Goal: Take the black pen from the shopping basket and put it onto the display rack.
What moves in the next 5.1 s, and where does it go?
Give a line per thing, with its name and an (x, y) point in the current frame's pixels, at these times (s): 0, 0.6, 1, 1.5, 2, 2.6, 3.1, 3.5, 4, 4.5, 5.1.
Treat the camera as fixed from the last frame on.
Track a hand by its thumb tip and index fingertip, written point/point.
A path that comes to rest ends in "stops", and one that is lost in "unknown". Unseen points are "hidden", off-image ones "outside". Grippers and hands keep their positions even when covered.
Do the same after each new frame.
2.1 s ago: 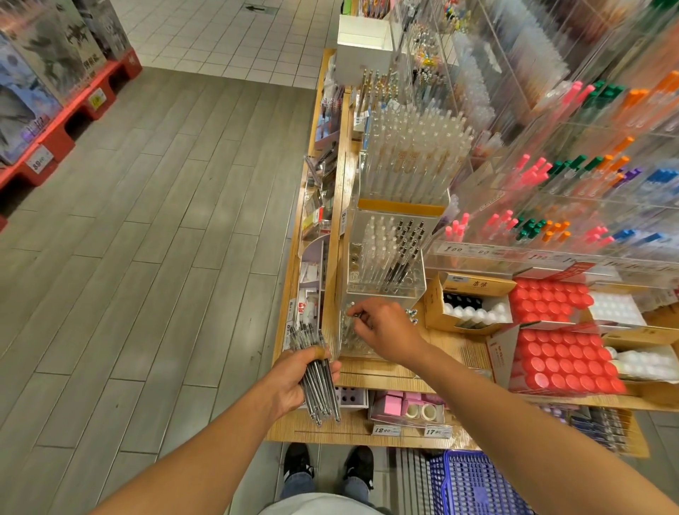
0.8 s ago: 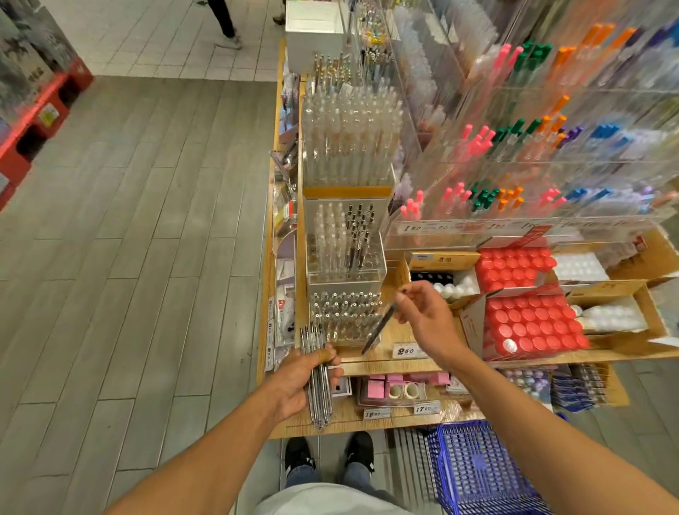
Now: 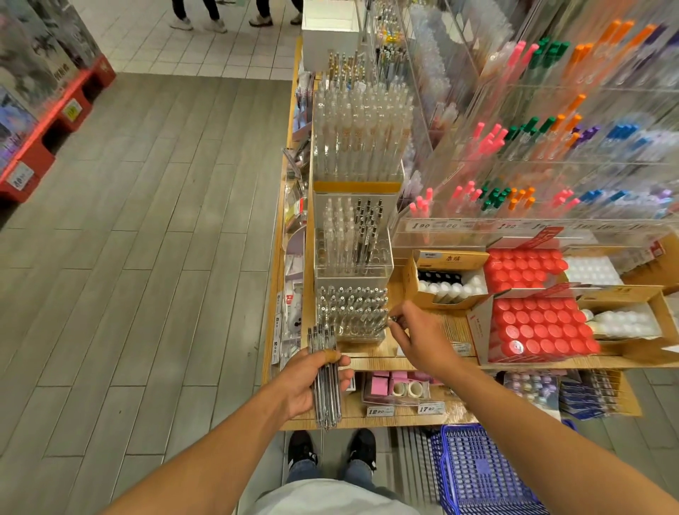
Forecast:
black pen: hidden hidden (350, 364) (379, 316) (379, 319) hidden hidden hidden hidden hidden hidden
black pen: hidden hidden hidden hidden hidden hidden hidden (372, 333) (373, 315) (371, 322) hidden
left hand: (342, 357)/(346, 358) (360, 360)/(339, 351) (357, 351)/(348, 349) (335, 359)/(340, 362) (335, 352)/(343, 350) (349, 349)/(346, 350) (356, 348)/(355, 345) (345, 347)/(340, 340) (343, 354)/(344, 349) (344, 351)/(341, 347) (353, 351)/(353, 346)
right hand: (388, 322)/(391, 321) (364, 343)/(368, 343) (354, 330)/(356, 335) (385, 302)/(384, 294) (377, 321)/(376, 312) (359, 324)/(356, 314) (349, 336)/(354, 337) (380, 312)/(375, 300) (376, 319)/(374, 309) (364, 322)/(365, 320) (351, 334)/(353, 326)

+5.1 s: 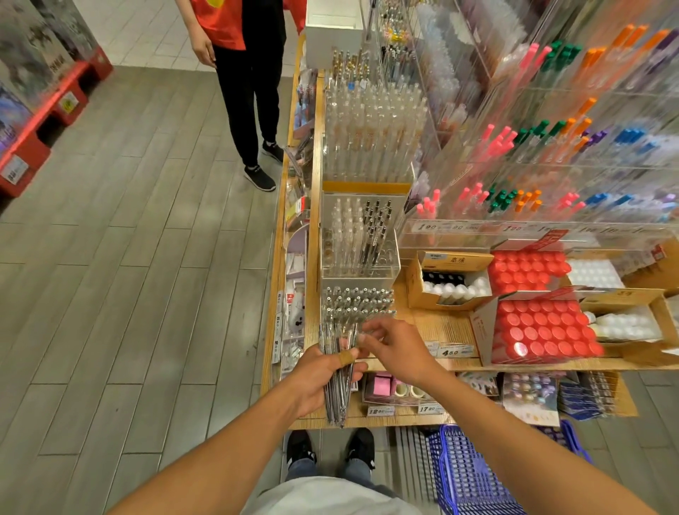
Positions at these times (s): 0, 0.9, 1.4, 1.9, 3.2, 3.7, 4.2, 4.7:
bunch of black pens: (337, 376) (328, 383) (330, 384) (328, 383) (341, 370) (317, 378) (317, 379) (319, 373)
black pen: hidden (372, 340) (376, 320) (378, 316) hidden hidden hidden hidden
black pen: hidden hidden hidden hidden (355, 342) (355, 319) stops
left hand: (360, 352)/(360, 348) (345, 357)/(345, 356) (345, 357)/(343, 355) (342, 360)/(340, 356) (359, 343)/(357, 343) (321, 347)/(328, 345) (322, 343)/(321, 343) (332, 339)/(332, 339)
right hand: (358, 335)/(360, 327) (382, 302)/(380, 305) (377, 320)/(376, 313) (374, 317)/(374, 312) (362, 319)/(350, 310) (366, 290)/(371, 292) (358, 312)/(366, 311) (355, 321)/(359, 318)

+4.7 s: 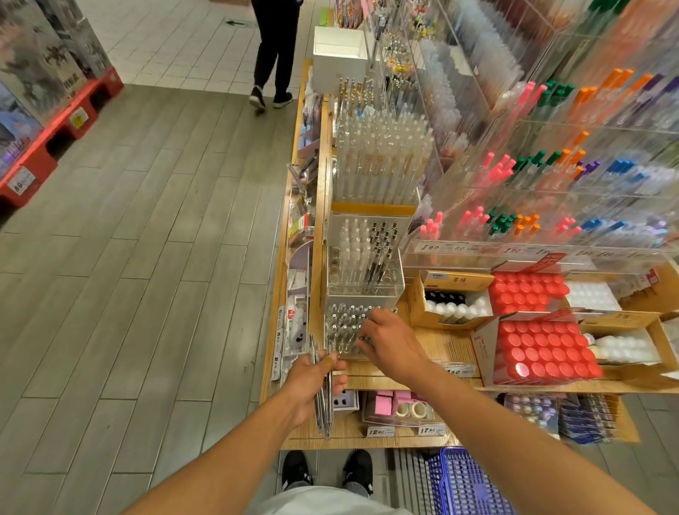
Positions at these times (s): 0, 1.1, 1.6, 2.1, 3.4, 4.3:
bunch of black pens: (323, 391) (327, 387) (320, 397) (322, 394) (332, 403) (306, 338)
black pen: hidden (352, 349) (357, 329) (354, 333) hidden hidden
black pen: hidden hidden hidden hidden (338, 383) (345, 331)
left hand: (336, 356)/(336, 356) (339, 347)/(347, 353) (327, 357)/(329, 358) (330, 358)/(331, 358) (354, 373)/(358, 365) (308, 332)/(309, 333)
right hand: (360, 338)/(364, 336) (362, 315)/(364, 313) (359, 326)/(366, 323) (350, 333)/(352, 326) (343, 362)/(344, 361) (348, 329)/(349, 326)

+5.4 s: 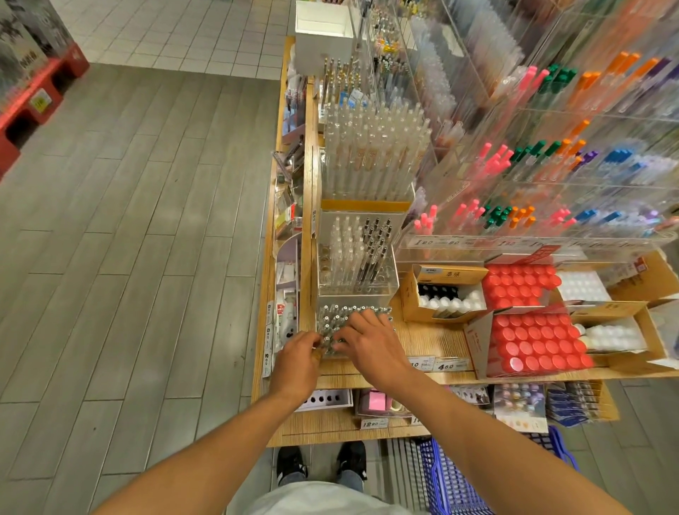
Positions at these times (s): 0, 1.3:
right hand: (333, 346)/(337, 338) (379, 345)/(379, 325)

